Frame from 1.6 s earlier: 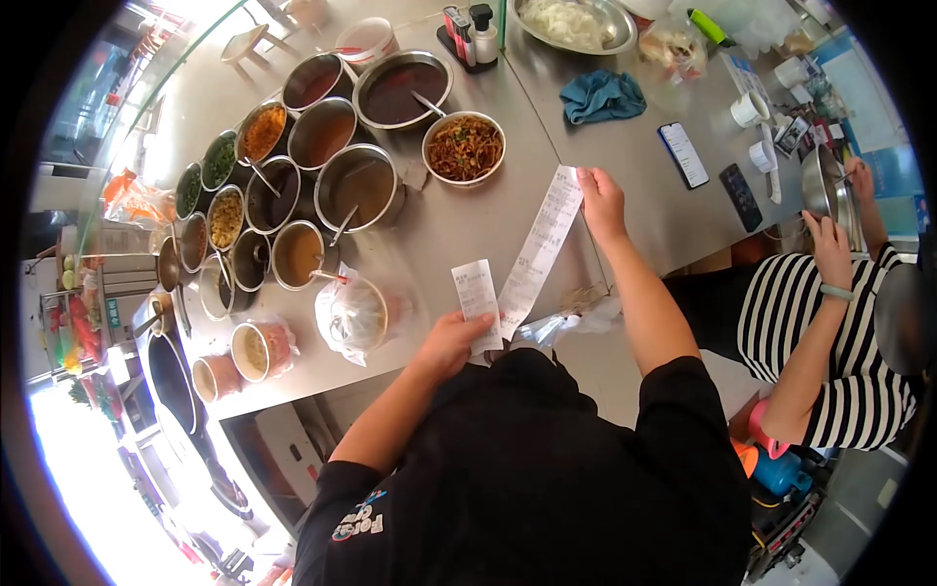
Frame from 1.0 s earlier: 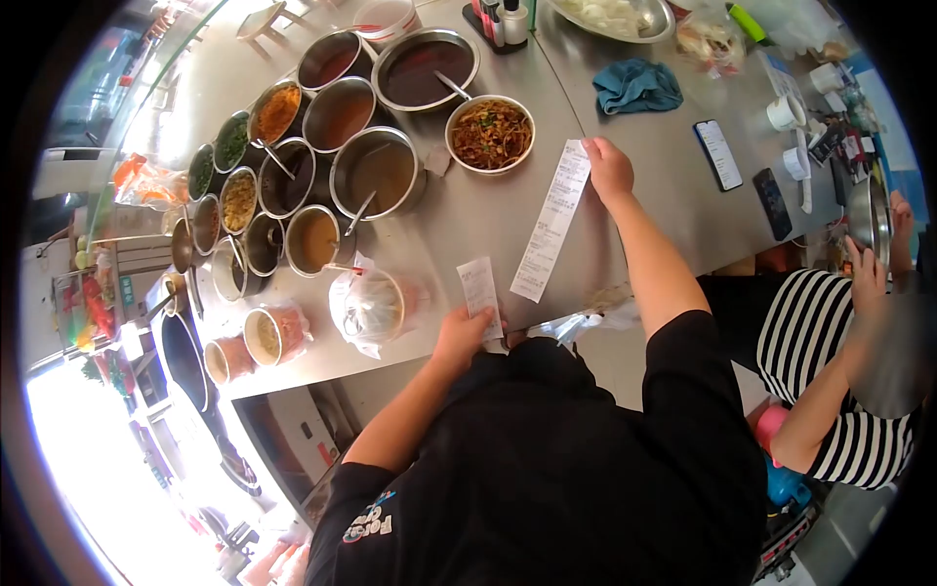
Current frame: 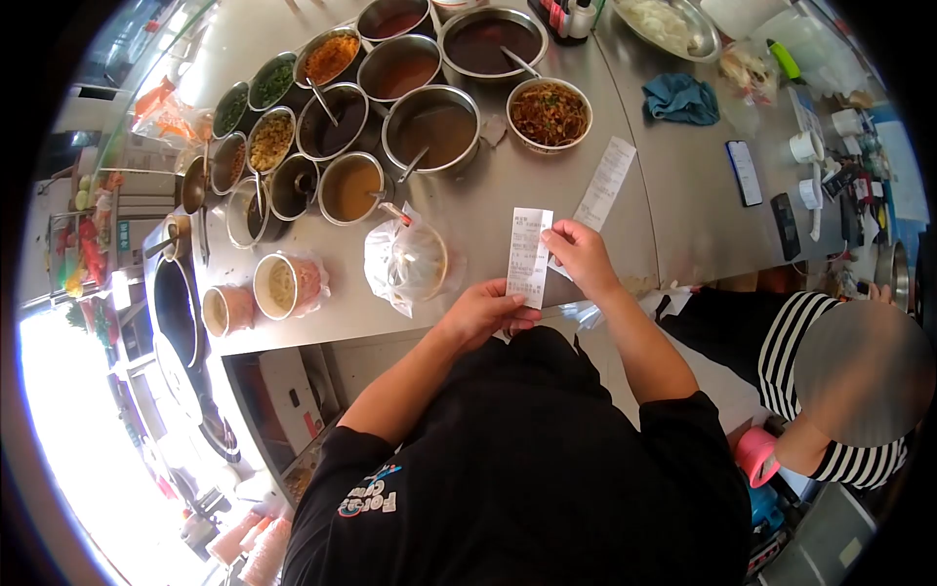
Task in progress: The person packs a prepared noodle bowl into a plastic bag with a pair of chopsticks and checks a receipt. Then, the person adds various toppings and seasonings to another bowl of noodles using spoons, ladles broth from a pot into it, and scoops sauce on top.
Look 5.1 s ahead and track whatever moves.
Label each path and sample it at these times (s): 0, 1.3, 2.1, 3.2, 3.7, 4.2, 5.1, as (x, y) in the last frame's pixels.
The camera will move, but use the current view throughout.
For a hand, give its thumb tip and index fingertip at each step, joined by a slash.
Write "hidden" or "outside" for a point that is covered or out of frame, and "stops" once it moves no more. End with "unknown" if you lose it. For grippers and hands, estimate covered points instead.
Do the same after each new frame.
short paper receipt: (529, 256) (529, 260) (576, 229) (623, 212) (671, 202) (693, 226) hidden
noodle bowl packed in tied plastic bag with chopsticks: (408, 261) (408, 261) (408, 261) (429, 258) (600, 186) (600, 175) (569, 179)
left hand: (523, 298)/(534, 295) (519, 303)/(532, 296) (503, 303)/(513, 294) (415, 265)/(409, 234) (615, 186)/(618, 160) (572, 252)/(572, 212) (219, 329)/(223, 327)
right hand: (546, 235)/(543, 241) (538, 263)/(536, 267) (589, 220)/(593, 227) (629, 215)/(632, 215) (684, 200)/(693, 199) (715, 218)/(722, 212) (252, 366)/(248, 363)

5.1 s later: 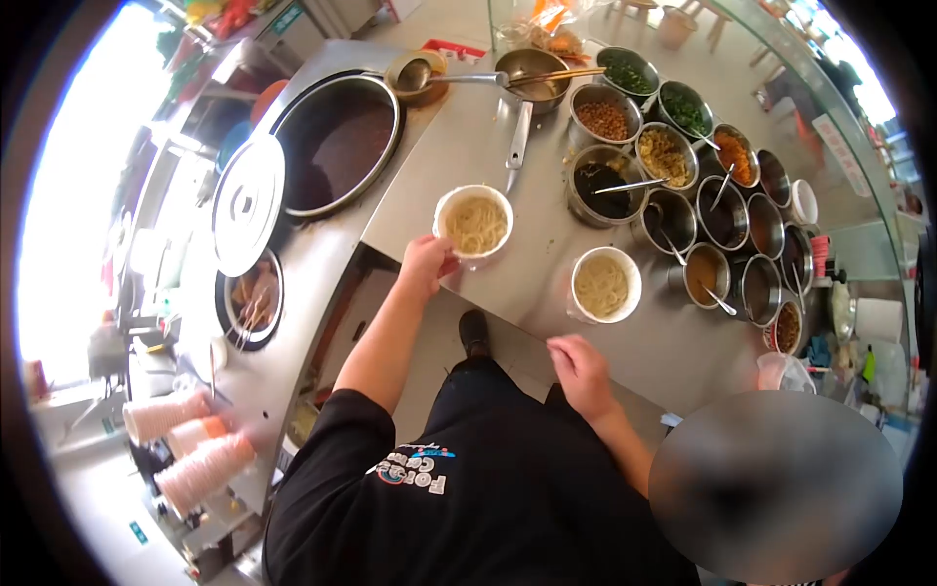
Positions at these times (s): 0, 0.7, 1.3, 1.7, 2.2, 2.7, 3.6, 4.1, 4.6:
paper bowl of noodles with plastic liner: (473, 224) (423, 204) (457, 213) (481, 177) (576, 170) (585, 158) (586, 103) (608, 73) (588, 82)
small steel sauce ladle: (625, 186) (625, 186) (625, 186) (625, 186) (617, 198) (637, 208) (624, 222) (673, 252) (673, 252)
steel topping spoon: (701, 138) (701, 138) (701, 138) (701, 138) (701, 138) (701, 138) (701, 138) (697, 125) (612, 121)
left hand: (452, 237)/(451, 238) (413, 247)/(420, 249) (443, 243)/(466, 220) (455, 223)/(478, 204) (504, 218)/(516, 210) (527, 199)/(534, 198) (532, 165)/(535, 156) (541, 149)/(547, 146) (549, 136)/(551, 140)
right hand: (558, 349)/(557, 344) (512, 279)/(529, 248) (501, 258)/(516, 229) (545, 287)/(554, 259) (633, 194)/(634, 191) (673, 210)/(668, 209) (666, 205)/(664, 201) (704, 131)/(702, 128) (631, 125)/(626, 121)

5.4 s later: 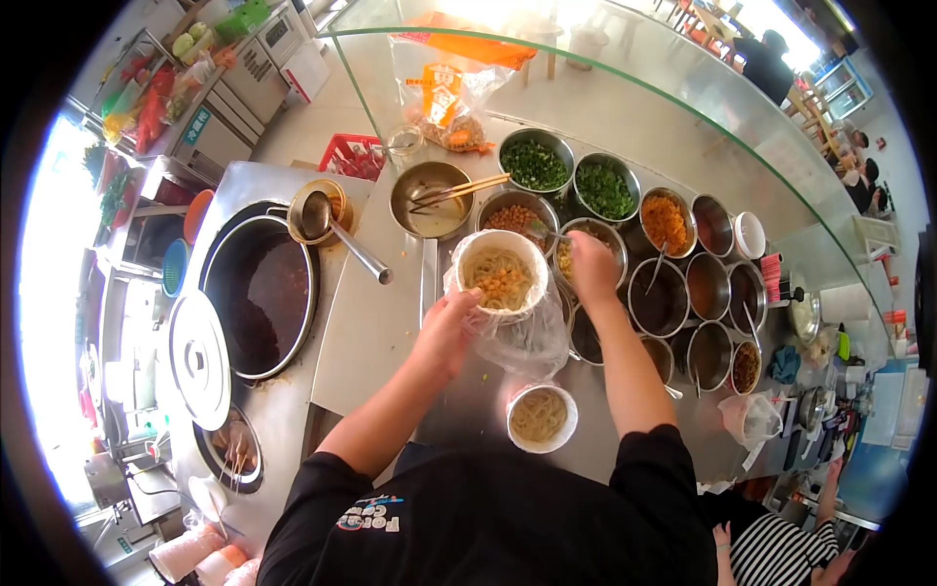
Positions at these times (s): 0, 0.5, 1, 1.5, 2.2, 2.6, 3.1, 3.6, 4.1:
paper bowl of noodles with plastic liner: (499, 274) (485, 284) (558, 282) (553, 288) (562, 288) (576, 302) (587, 325) (597, 335) (629, 336)
steel topping spoon: (553, 234) (556, 247) (611, 280) (623, 277) (622, 279) (609, 267) stops
thin steel chili oil ladle: (656, 271) (656, 271) (656, 271) (656, 271) (656, 271) (654, 275) (680, 323) (668, 328) (685, 332)
left hand: (472, 292)/(482, 286) (461, 304)/(469, 295) (529, 292)/(532, 292) (527, 303)/(531, 300) (537, 300)/(541, 295) (541, 318)/(550, 302) (552, 339)/(557, 316) (564, 349)/(568, 328) (595, 347)/(602, 335)
right hand: (578, 242)/(572, 231) (585, 259)/(577, 254) (623, 287)/(619, 283) (657, 303)/(648, 296) (659, 307)/(652, 299) (665, 247)/(674, 241) (687, 326)/(688, 321) (679, 334)/(676, 329) (711, 342)/(705, 343)

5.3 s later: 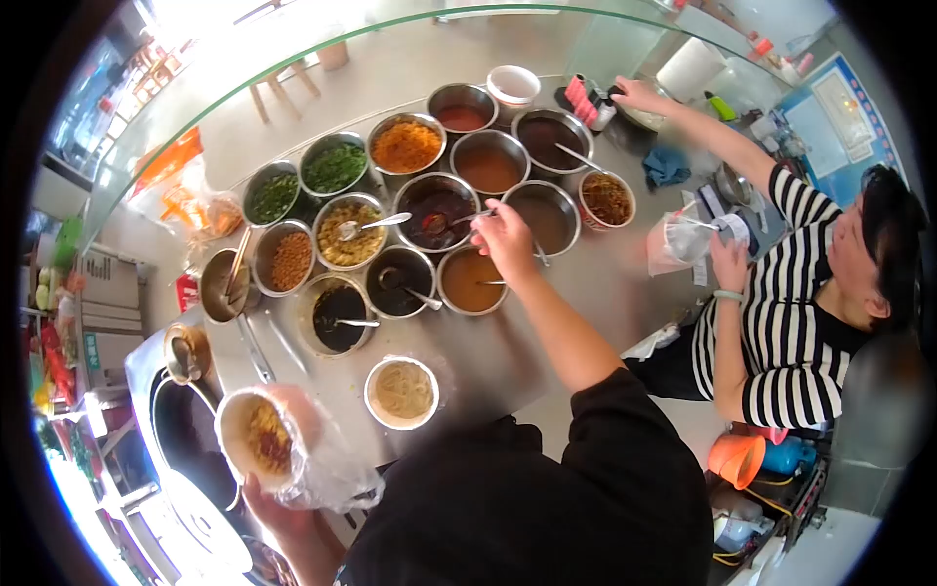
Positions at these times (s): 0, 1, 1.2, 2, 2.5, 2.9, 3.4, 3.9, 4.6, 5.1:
paper bowl of noodles with plastic liner: (265, 435) (238, 435) stops
paper bowl of noodles with plastic liner: (401, 393) (401, 392) (399, 394) (300, 433) (300, 419) (294, 409) (296, 393) (280, 392) (286, 368) (307, 324)
small steel sauce ladle: (353, 322) (353, 322) (353, 322) (353, 322) (337, 323) (343, 335) (316, 379) (336, 335) (343, 333) hidden
left hand: (246, 476)/(257, 432) (236, 476)/(232, 471) (323, 483)/(327, 471) (298, 456)/(308, 430) (286, 449)/(296, 426) (284, 437)/(294, 416) (284, 419)/(297, 402) (266, 423)/(279, 401) (260, 398)/(275, 375) (273, 359)/(290, 344)
right hand: (481, 217)/(483, 205) (429, 387)/(432, 386) (431, 388)/(433, 389) (365, 487)/(370, 490) (336, 332)/(339, 323) (349, 336)/(349, 331) (345, 384)/(338, 375) (356, 349)/(345, 334) (381, 221)/(382, 218) (384, 230)/(380, 233)

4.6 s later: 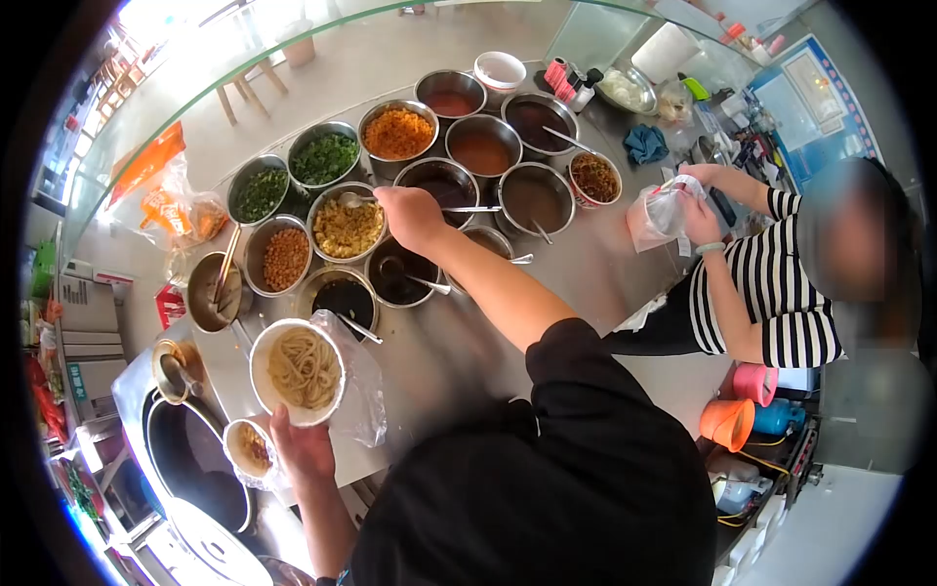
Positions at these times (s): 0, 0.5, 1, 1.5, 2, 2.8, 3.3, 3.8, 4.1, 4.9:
paper bowl of noodles with plastic liner: (299, 371) (316, 321) (316, 296) (308, 290) (288, 316) (312, 331) (311, 350) (311, 362) (322, 388) (443, 414)
steel topping spoon: (367, 199) (377, 223) (376, 209) (377, 217) (344, 231) (366, 232) (373, 230) (388, 226) stops
left hand: (277, 407)/(287, 380) (284, 363)/(299, 344) (289, 327)/(306, 316) (283, 317)/(303, 312) (288, 335)/(302, 323) (287, 360)/(306, 336) (289, 384)/(299, 357) (293, 404)/(305, 372) (304, 428)/(317, 390) (462, 454)/(438, 408)
right hand: (384, 208)/(385, 205) (386, 218)/(380, 221) (405, 204)/(397, 207) (385, 217)/(380, 216) (382, 223)/(381, 227) (365, 238)/(370, 242) (374, 235)/(375, 239) (496, 301)/(501, 287) (636, 350)/(635, 344) (679, 232)/(685, 231)

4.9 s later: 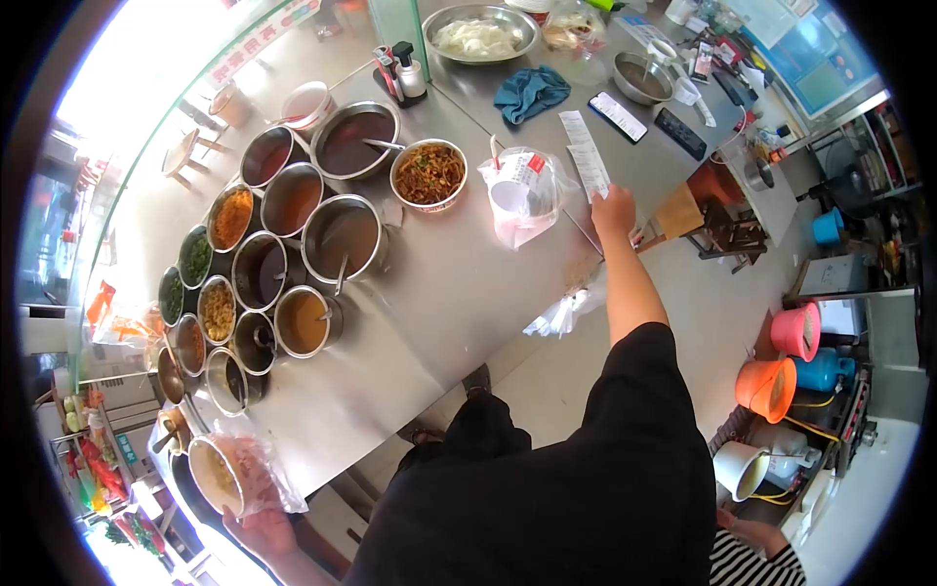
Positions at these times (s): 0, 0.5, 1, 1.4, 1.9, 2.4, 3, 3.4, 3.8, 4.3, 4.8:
long paper receipt: (584, 149) (584, 149) (590, 160) (589, 167) (590, 175) (590, 176) (584, 202) stops
paper bowl of noodles with plastic liner: (227, 475) (230, 464) (231, 461) (232, 457) (236, 454) (237, 456) (228, 463) (222, 485) (203, 464) (182, 429) hidden
left hand: (227, 504)/(238, 468) (230, 492)/(238, 457) (230, 488)/(241, 452) (233, 487)/(244, 450) (235, 484)/(246, 447) (237, 486)/(249, 449) (233, 492)/(240, 451) (222, 514)/(225, 488) (203, 491)/(209, 469) (181, 455)/(190, 437) unknown
right hand: (595, 193)/(606, 189) (618, 180)/(622, 184) (587, 188)/(598, 191) (614, 206)/(627, 203) (601, 231)/(612, 221) (600, 229)/(612, 220) (614, 233)/(623, 226) (348, 395)/(343, 389) (236, 314)/(233, 293) (221, 310)/(224, 310) (218, 299)/(219, 299)

